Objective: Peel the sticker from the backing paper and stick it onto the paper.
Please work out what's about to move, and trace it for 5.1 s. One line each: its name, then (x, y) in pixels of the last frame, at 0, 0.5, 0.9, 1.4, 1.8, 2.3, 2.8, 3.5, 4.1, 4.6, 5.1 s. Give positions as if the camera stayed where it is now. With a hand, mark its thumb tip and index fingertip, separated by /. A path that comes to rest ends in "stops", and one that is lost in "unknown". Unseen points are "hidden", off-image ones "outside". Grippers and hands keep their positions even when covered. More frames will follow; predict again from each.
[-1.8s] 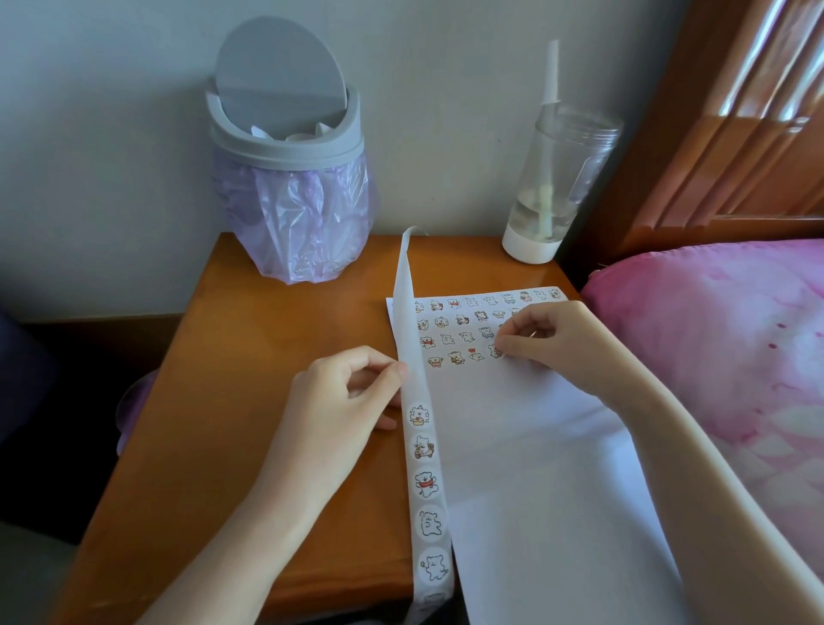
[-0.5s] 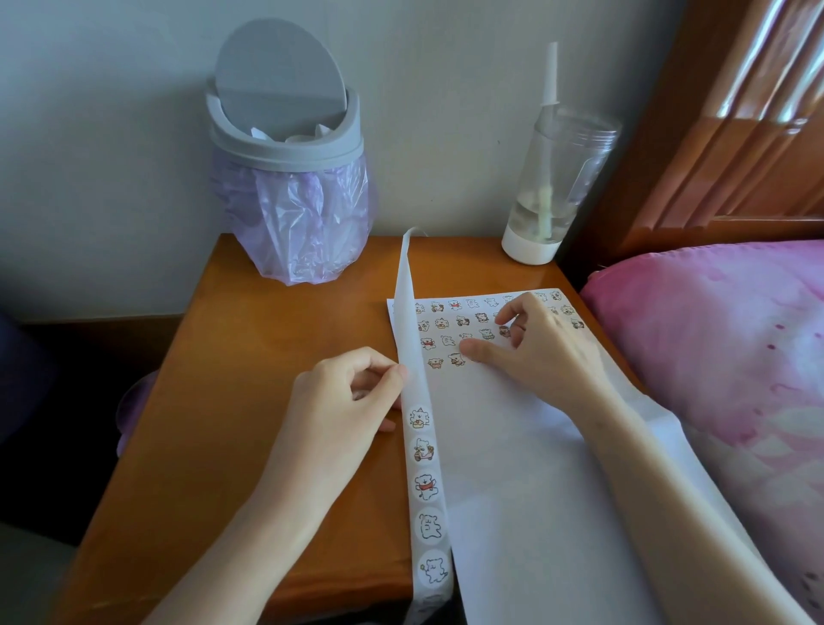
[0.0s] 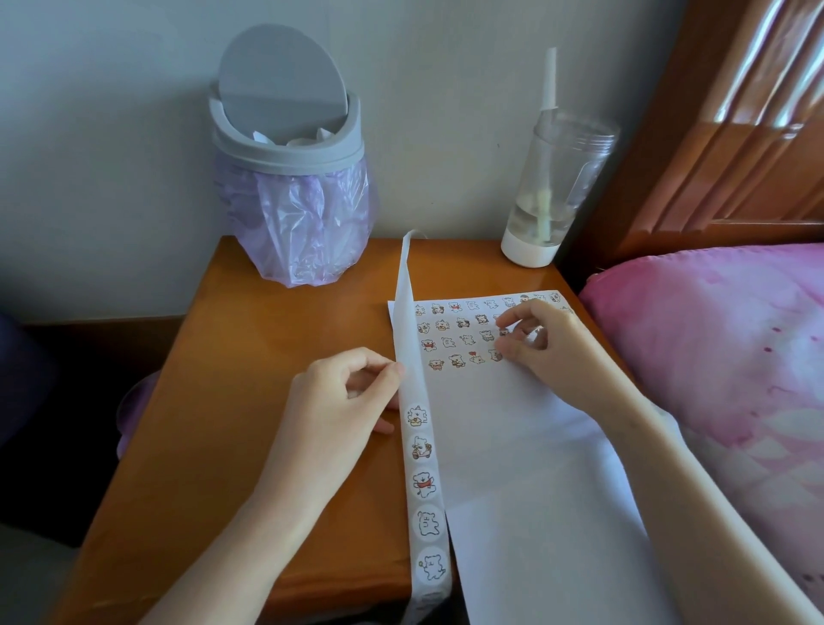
long sticker backing strip: (418, 432) (401, 426) (414, 419) (415, 417) (421, 426) (419, 429) (419, 430) (420, 430) (418, 430) (394, 427) (412, 420)
round cartoon cat sticker: (416, 415) (392, 382) (404, 371) (406, 368) (518, 327) (519, 348) stops
round brown cartoon sticker: (421, 447) (400, 414) (411, 401) (414, 396) (420, 411) (419, 428) (419, 426) (420, 429) (418, 427) (390, 389) (405, 371)
round red-scarf cat sticker: (424, 485) (405, 450) (417, 434) (418, 430) (424, 443) (423, 461) (423, 461) (423, 462) (422, 459) (394, 423) (411, 404)
round white cat sticker: (427, 523) (410, 486) (422, 469) (423, 466) (426, 482) (428, 499) (428, 498) (428, 499) (427, 495) (399, 460) (416, 437)
round waving cat sticker: (431, 566) (417, 527) (428, 507) (430, 505) (431, 522) (433, 540) (433, 538) (433, 540) (433, 537) (405, 499) (422, 472)
round skirted cat sticker: hidden (423, 569) (436, 550) (436, 548) (437, 565) (439, 581) (438, 579) (438, 581) (438, 578) (409, 542) (428, 511)
left hand: (398, 364)/(412, 376) (372, 331)/(386, 345) (389, 337)/(407, 363) (389, 344)/(405, 365) (395, 353)/(409, 374) (402, 364)/(419, 378) (402, 363)/(418, 378) (405, 365)/(420, 381) (402, 362)/(416, 380) (370, 326)/(385, 354) (392, 339)/(409, 367)
right hand: (489, 338)/(494, 325) (399, 381)/(405, 363) (409, 370)/(410, 364) (406, 363)/(414, 364) (519, 325)/(520, 327) (519, 343)/(520, 343) (513, 343)/(517, 342) (508, 340)/(526, 321) (515, 340)/(522, 330) (393, 389)/(402, 366) (410, 372)/(409, 362)

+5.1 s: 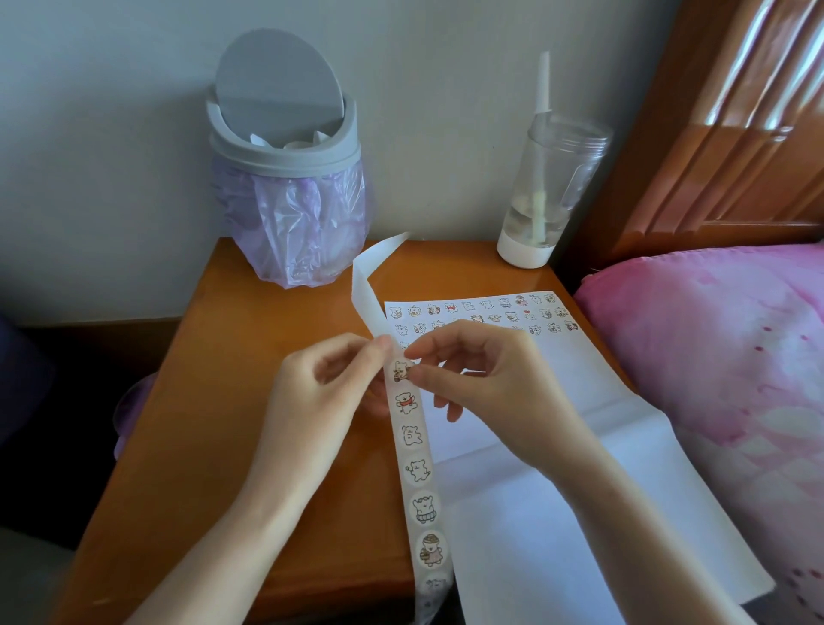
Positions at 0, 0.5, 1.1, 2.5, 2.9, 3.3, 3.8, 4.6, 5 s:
round brown cartoon sticker: (400, 371) (399, 373) (465, 320) (531, 346) (530, 348) (531, 347) (530, 347) hidden hidden
round red-scarf cat sticker: (407, 403) (404, 402) (409, 410) (415, 427) (417, 428) (416, 427) (417, 428) (391, 387) (402, 371)
round white cat sticker: (412, 436) (411, 435) (415, 443) (419, 459) (421, 460) (420, 460) (419, 459) (400, 420) (410, 401)
round waving cat sticker: (417, 470) (416, 469) (420, 480) (424, 495) (424, 496) (424, 495) (425, 495) (408, 454) (415, 433)
round skirted cat sticker: (424, 509) (423, 508) (425, 519) (429, 536) (430, 538) (429, 537) (430, 537) (417, 492) (422, 469)
left hand: (388, 339)/(405, 367) (389, 340)/(404, 364) (389, 349)/(407, 373) (403, 366)/(420, 383) (406, 367)/(420, 387) (406, 367)/(417, 387) (406, 367)/(417, 385) (370, 327)/(384, 360) (393, 339)/(410, 365)
right hand: (406, 372)/(405, 362) (401, 370)/(406, 366) (470, 319)/(476, 317) (524, 340)/(530, 340) (518, 335)/(539, 319) (523, 331)/(534, 323) (524, 343)/(535, 327) (399, 384)/(405, 370) (410, 367)/(408, 364)

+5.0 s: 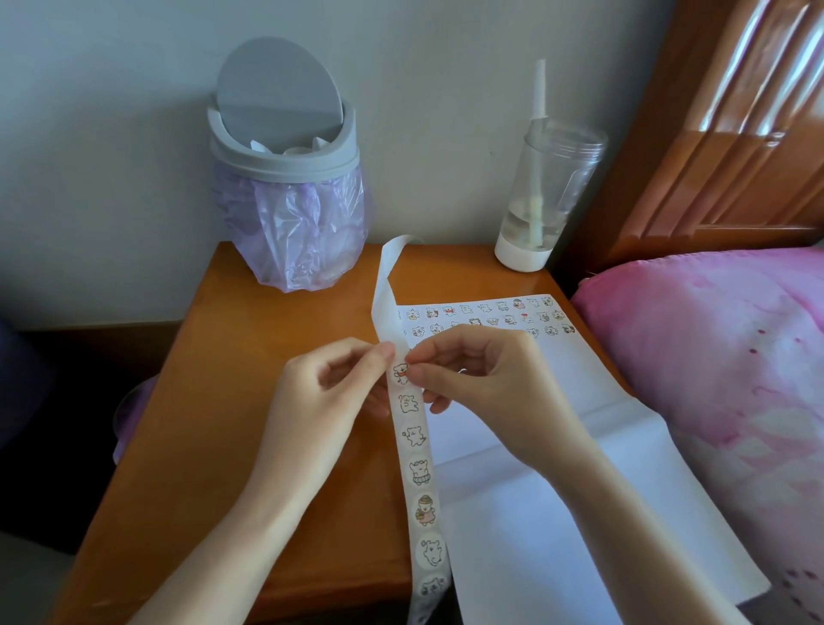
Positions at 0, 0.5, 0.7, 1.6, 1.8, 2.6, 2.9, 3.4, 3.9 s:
round red-scarf cat sticker: (400, 374) (399, 377) (398, 379) (548, 344) stops
round white cat sticker: (408, 403) (407, 407) (404, 406) (409, 424) stops
round waving cat sticker: (413, 436) (412, 441) (409, 439) (413, 455) stops
round skirted cat sticker: (420, 472) (417, 475) (416, 472) (418, 491) stops
left hand: (391, 342)/(407, 368) (390, 348)/(407, 369) (385, 346)/(402, 375) (399, 366)/(416, 386) stops
right hand: (408, 370)/(406, 367) (403, 370)/(409, 371) (397, 370)/(405, 372) (545, 336)/(547, 336) (547, 336)/(547, 336) (536, 341)/(545, 337) (544, 335)/(552, 318) (526, 334)/(543, 327) (548, 334)/(552, 324)

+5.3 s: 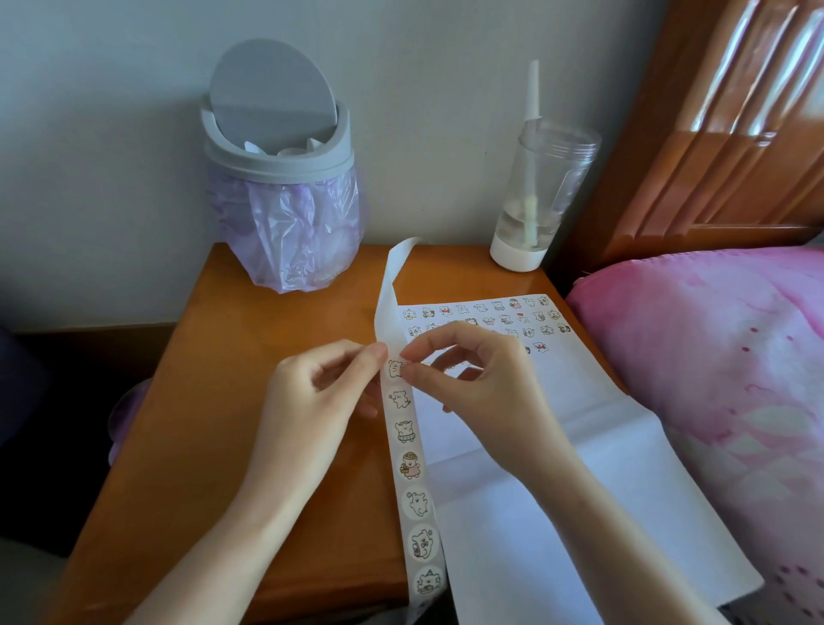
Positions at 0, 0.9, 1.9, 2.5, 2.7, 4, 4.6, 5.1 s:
long sticker backing strip: (402, 421) (404, 429) (405, 432) (405, 432) (405, 432) (360, 425) (385, 421) (390, 420)
round white cat sticker: (395, 369) (562, 335) (560, 344) (559, 344) (538, 353) stops
round waving cat sticker: (399, 398) (403, 415) (405, 420) (405, 419) (405, 420) (364, 374) (378, 365) (385, 361)
round skirted cat sticker: (404, 430) (406, 445) (407, 450) (406, 451) (407, 451) (360, 408) (385, 391) (391, 391)
left hand: (381, 346)/(400, 370) (390, 362)/(402, 389) (393, 368)/(404, 391) (393, 368)/(402, 396) (394, 367)/(403, 397) (356, 321)/(368, 352) (352, 314)/(398, 338) (371, 335)/(390, 356)
right hand: (397, 363)/(403, 359) (561, 326)/(559, 333) (551, 334)/(555, 337) (543, 340)/(563, 323) (553, 338)/(562, 327) (363, 390)/(376, 378) (391, 375)/(389, 356) (393, 358)/(393, 337)

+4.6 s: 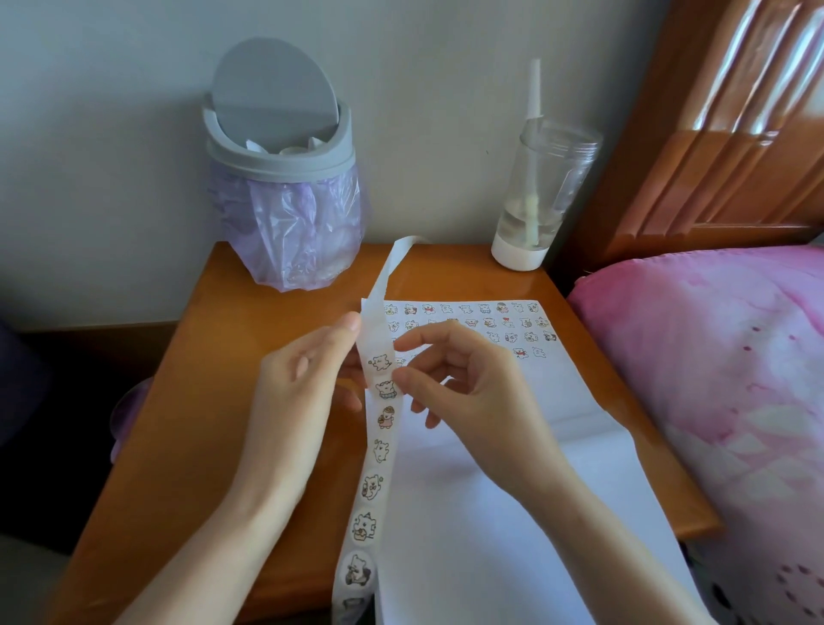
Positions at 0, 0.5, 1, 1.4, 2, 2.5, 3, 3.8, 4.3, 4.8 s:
long sticker backing strip: (386, 419) (392, 419) (393, 422) (394, 423) (392, 421) (390, 427) (395, 432) stops
round waving cat sticker: (380, 363) (385, 359) (391, 366) (394, 369) (391, 370) (395, 372) (578, 325) (564, 349) stops
round skirted cat sticker: (386, 389) (393, 389) (397, 395) (397, 397) (395, 397) (393, 402) (396, 419) (396, 427) stops
left hand: (353, 313)/(400, 337) (373, 333)/(392, 355) (382, 337)/(400, 360) (383, 339)/(399, 370) (382, 339)/(396, 371) (376, 340)/(391, 374) (388, 358)/(401, 379) (396, 371)/(407, 382) stops
right hand: (392, 373)/(390, 355) (394, 356)/(395, 335) (392, 360)/(393, 355) (393, 361)/(397, 356) (396, 364)/(393, 362) (397, 364)/(400, 367) (577, 316)/(573, 321) (559, 334)/(556, 338) (557, 337)/(554, 338) (550, 340)/(551, 340)

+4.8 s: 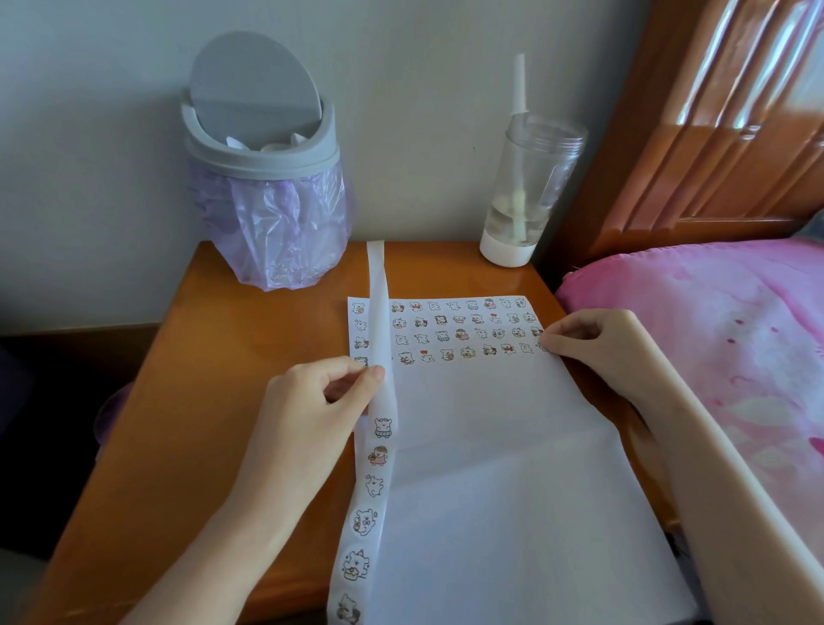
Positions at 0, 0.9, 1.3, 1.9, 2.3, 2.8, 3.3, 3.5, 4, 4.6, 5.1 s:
long sticker backing strip: (381, 436) (385, 435) (362, 431) (359, 428) (368, 428) stops
round skirted cat sticker: (382, 427) (385, 428) (363, 400) (355, 389) (358, 383) (357, 390) (404, 356) (396, 363) (387, 378) stops
left hand: (381, 369)/(391, 379) (380, 368)/(389, 390) (352, 341)/(365, 373) (345, 327)/(356, 360) (347, 325)/(367, 375) (352, 352)/(363, 385) (348, 360)/(360, 386) stops
right hand: (538, 336)/(539, 336) (552, 319)/(551, 312) (395, 402)/(415, 390) (352, 389)/(362, 367) (364, 379)/(359, 367) (363, 383)/(361, 382) (405, 350)/(408, 354) (397, 354)/(398, 358) (385, 367)/(387, 370) (392, 367)/(392, 372) (393, 367)/(392, 371)

